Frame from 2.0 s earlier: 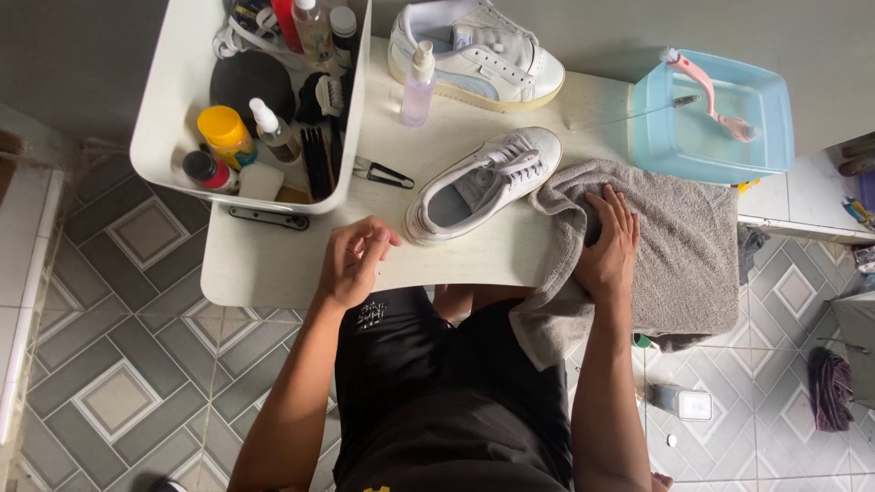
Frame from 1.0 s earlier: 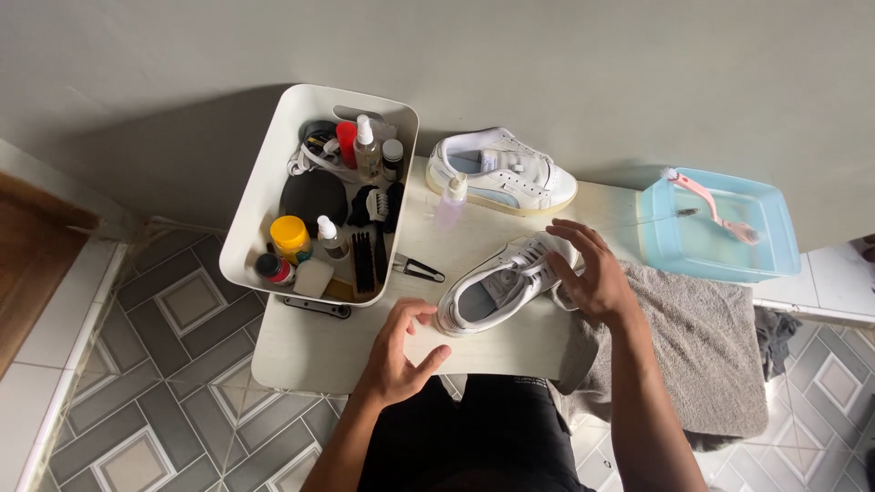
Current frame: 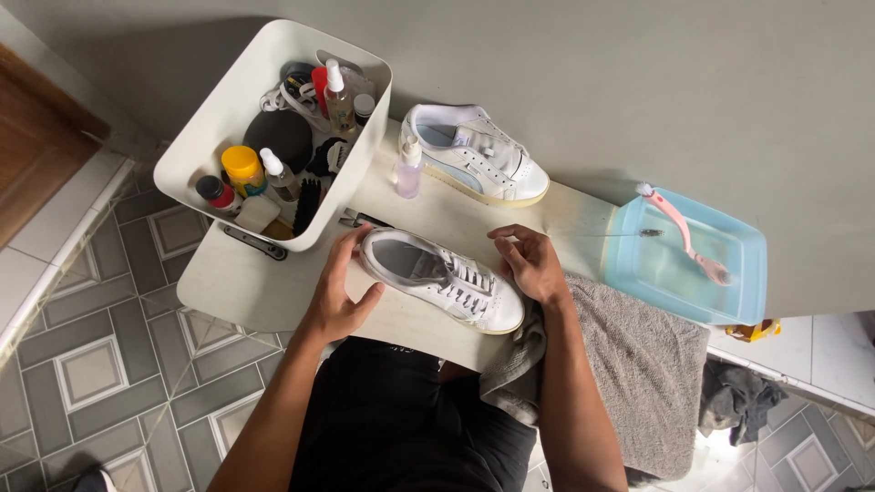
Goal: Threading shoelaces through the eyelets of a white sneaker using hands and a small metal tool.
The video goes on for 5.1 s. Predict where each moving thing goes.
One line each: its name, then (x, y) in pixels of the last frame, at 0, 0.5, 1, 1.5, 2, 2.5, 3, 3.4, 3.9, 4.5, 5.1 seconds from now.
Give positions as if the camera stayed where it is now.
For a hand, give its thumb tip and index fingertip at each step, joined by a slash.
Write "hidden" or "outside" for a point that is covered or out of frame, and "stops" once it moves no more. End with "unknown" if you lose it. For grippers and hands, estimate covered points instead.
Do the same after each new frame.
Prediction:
white laced sneaker: (443, 279) (442, 288) (472, 274) (471, 269) (451, 271) stops
white shoelace: (468, 286) (468, 296) (478, 284) (473, 279) (451, 282) (449, 283) (447, 278) (449, 273) (449, 269) stops
left hand: (382, 285)/(369, 226) (385, 288)/(365, 235) (451, 263)/(449, 205) (442, 228)/(454, 190) (433, 228)/(454, 189) (447, 246)/(453, 257) (449, 250)/(446, 255) (458, 232)/(457, 235) (464, 219)/(464, 206) (468, 213)/(468, 202) (468, 210)/(470, 210)
right hand: (501, 241)/(488, 239) (497, 260)/(485, 254) (497, 271)/(492, 255) (493, 273)/(496, 254) (469, 283)/(483, 268) (476, 275)/(484, 257) (498, 221)/(498, 210) (503, 215)/(503, 209) (486, 233)/(472, 220) (470, 227)/(466, 219) (482, 215)/(482, 214)

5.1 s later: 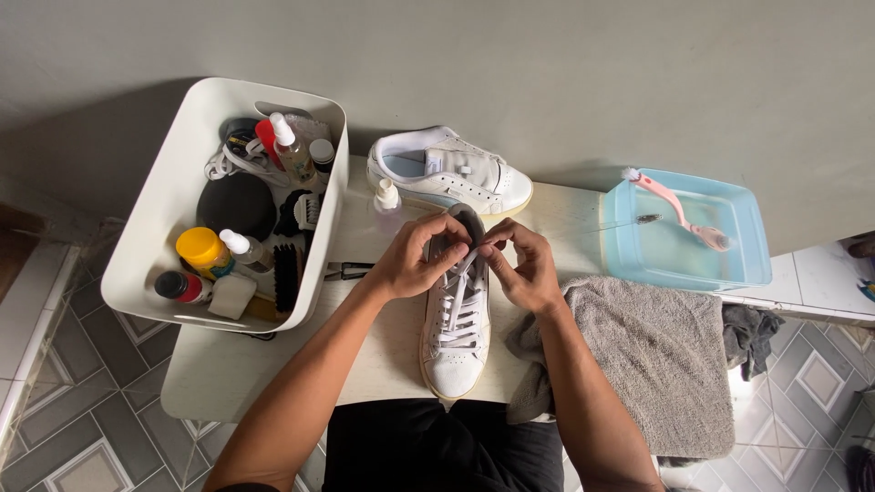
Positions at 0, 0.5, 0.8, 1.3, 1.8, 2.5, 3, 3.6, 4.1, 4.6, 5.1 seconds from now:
left hand: (467, 247)/(468, 244) (463, 275)/(461, 276) (460, 280)/(461, 271) (459, 284)/(469, 273) (451, 287)/(463, 277) (459, 289)/(473, 271) (463, 253)/(466, 252) (460, 242)/(457, 215) (467, 289)/(461, 278) (462, 284)/(458, 270) (465, 288)/(456, 269)
right hand: (481, 246)/(480, 245) (492, 240)/(490, 240) (504, 236)/(502, 236) (578, 216)/(571, 220) (636, 220)/(630, 218) (517, 227)/(512, 220) (482, 262)/(478, 250) (480, 255)/(478, 260) (510, 223)/(497, 216) (466, 282)/(468, 266) (469, 285)/(464, 279)

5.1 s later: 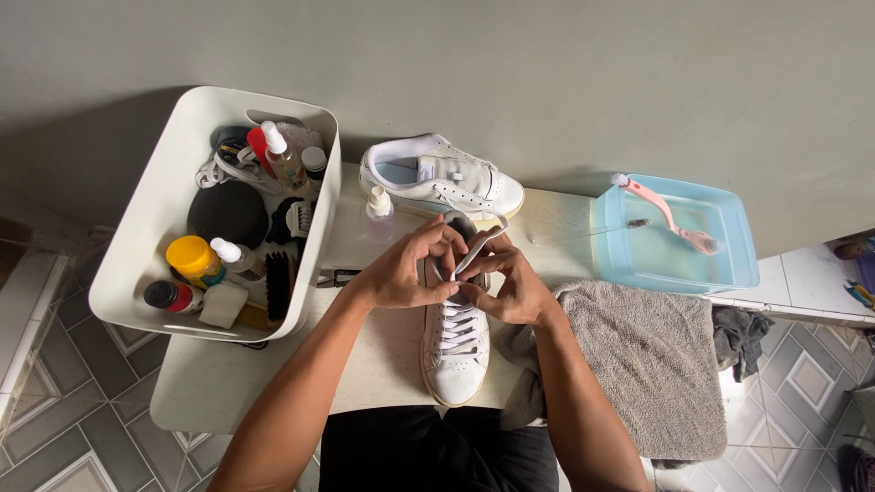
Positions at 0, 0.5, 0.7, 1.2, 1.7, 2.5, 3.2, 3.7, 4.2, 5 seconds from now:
white shoelace: (458, 312) (458, 310) (459, 307) (456, 297) (455, 292) (458, 309) (459, 321) stops
left hand: (458, 293)/(449, 274) (454, 295)/(461, 267) (451, 288)/(456, 271) (412, 249)/(426, 232) (445, 261)/(460, 228) (435, 241)/(444, 242) (457, 288)/(447, 290) (472, 306)/(454, 300) (472, 291)/(466, 283) (469, 283)/(462, 284)
right hand: (462, 289)/(457, 284) (473, 289)/(473, 284) (484, 278)/(492, 270) (465, 285)/(462, 275) (486, 263)/(491, 258) (549, 221)/(560, 208) (538, 216)/(539, 202) (527, 218)/(520, 213) (514, 226)/(505, 221) (480, 274)/(472, 255)

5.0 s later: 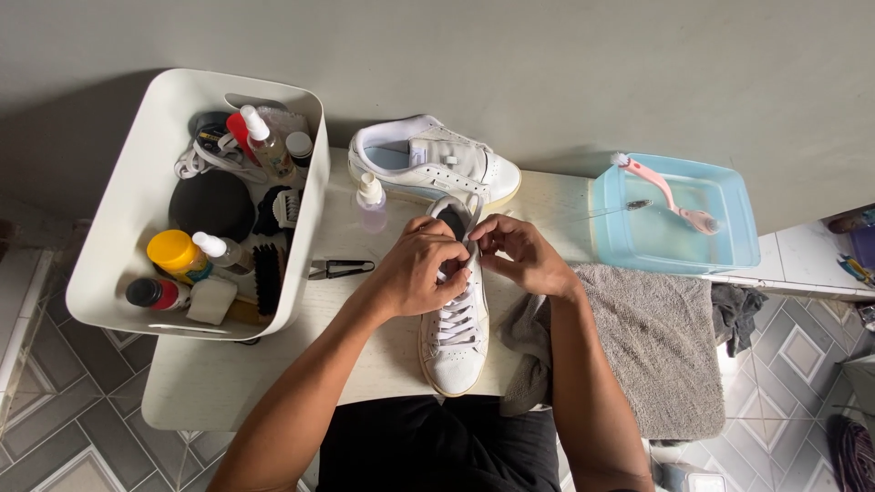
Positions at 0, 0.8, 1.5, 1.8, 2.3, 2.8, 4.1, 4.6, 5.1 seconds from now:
small black metal thread snips: (342, 268) (342, 268) (342, 268) (342, 268) (358, 309) (501, 292) (557, 196) (511, 249) (508, 250)
left hand: (465, 272)/(459, 272) (468, 272)/(457, 276) (467, 276)/(462, 273) (381, 293)/(397, 240) (370, 323)/(387, 310) (462, 259)/(460, 240) (482, 274)/(483, 253) (464, 269)/(477, 245) (465, 269)/(484, 236)
right hand: (477, 262)/(468, 242) (478, 270)/(476, 263) (494, 237)/(490, 228) (487, 236)/(486, 228) (495, 232)/(493, 225) (495, 230)/(501, 209) (541, 208)/(544, 176) (496, 261)/(492, 237) (490, 266)/(490, 243)

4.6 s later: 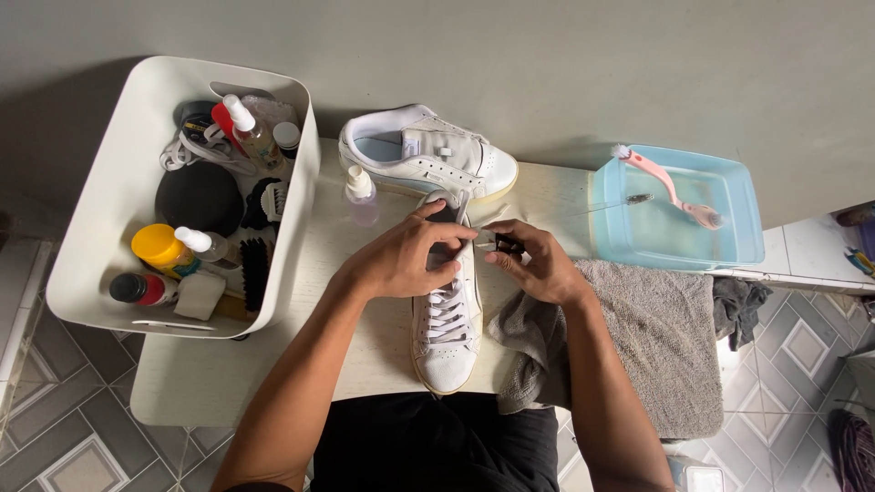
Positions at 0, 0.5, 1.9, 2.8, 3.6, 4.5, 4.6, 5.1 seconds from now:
right hand: (487, 256)/(484, 230) (482, 261)/(481, 237) (484, 256)/(479, 242) (485, 256)/(479, 243) (484, 256)/(475, 244) (491, 249)/(486, 237) (493, 251)/(490, 233) (470, 261)/(473, 252)

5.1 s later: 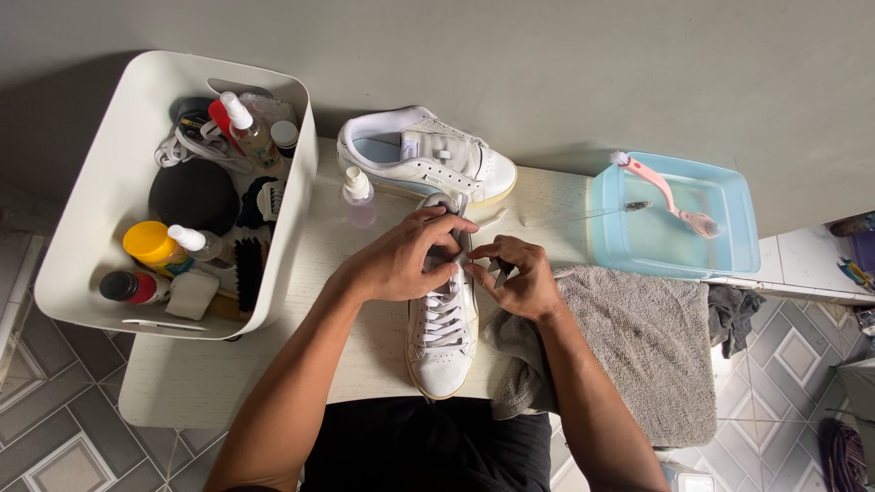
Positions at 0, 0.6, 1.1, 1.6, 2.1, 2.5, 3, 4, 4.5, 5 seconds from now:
small black metal thread snips: (498, 267) (491, 273) (500, 250) (490, 254) (485, 253) (484, 255) (482, 255) (517, 233) stops
left hand: (453, 274)/(472, 235) (453, 272)/(475, 236) (451, 273)/(471, 234) (450, 272)/(465, 240) (451, 271)/(467, 240) (451, 272)/(467, 242) (452, 273)/(468, 242) (468, 261)/(473, 241) (439, 203)/(456, 205) (442, 215)/(457, 217)
right hand: (467, 266)/(470, 257) (462, 272)/(471, 268) (490, 262)/(487, 230) (483, 264)/(477, 245) (480, 261)/(472, 246) (480, 263)/(471, 248) (478, 262)/(470, 249) (503, 238)/(508, 213) stops

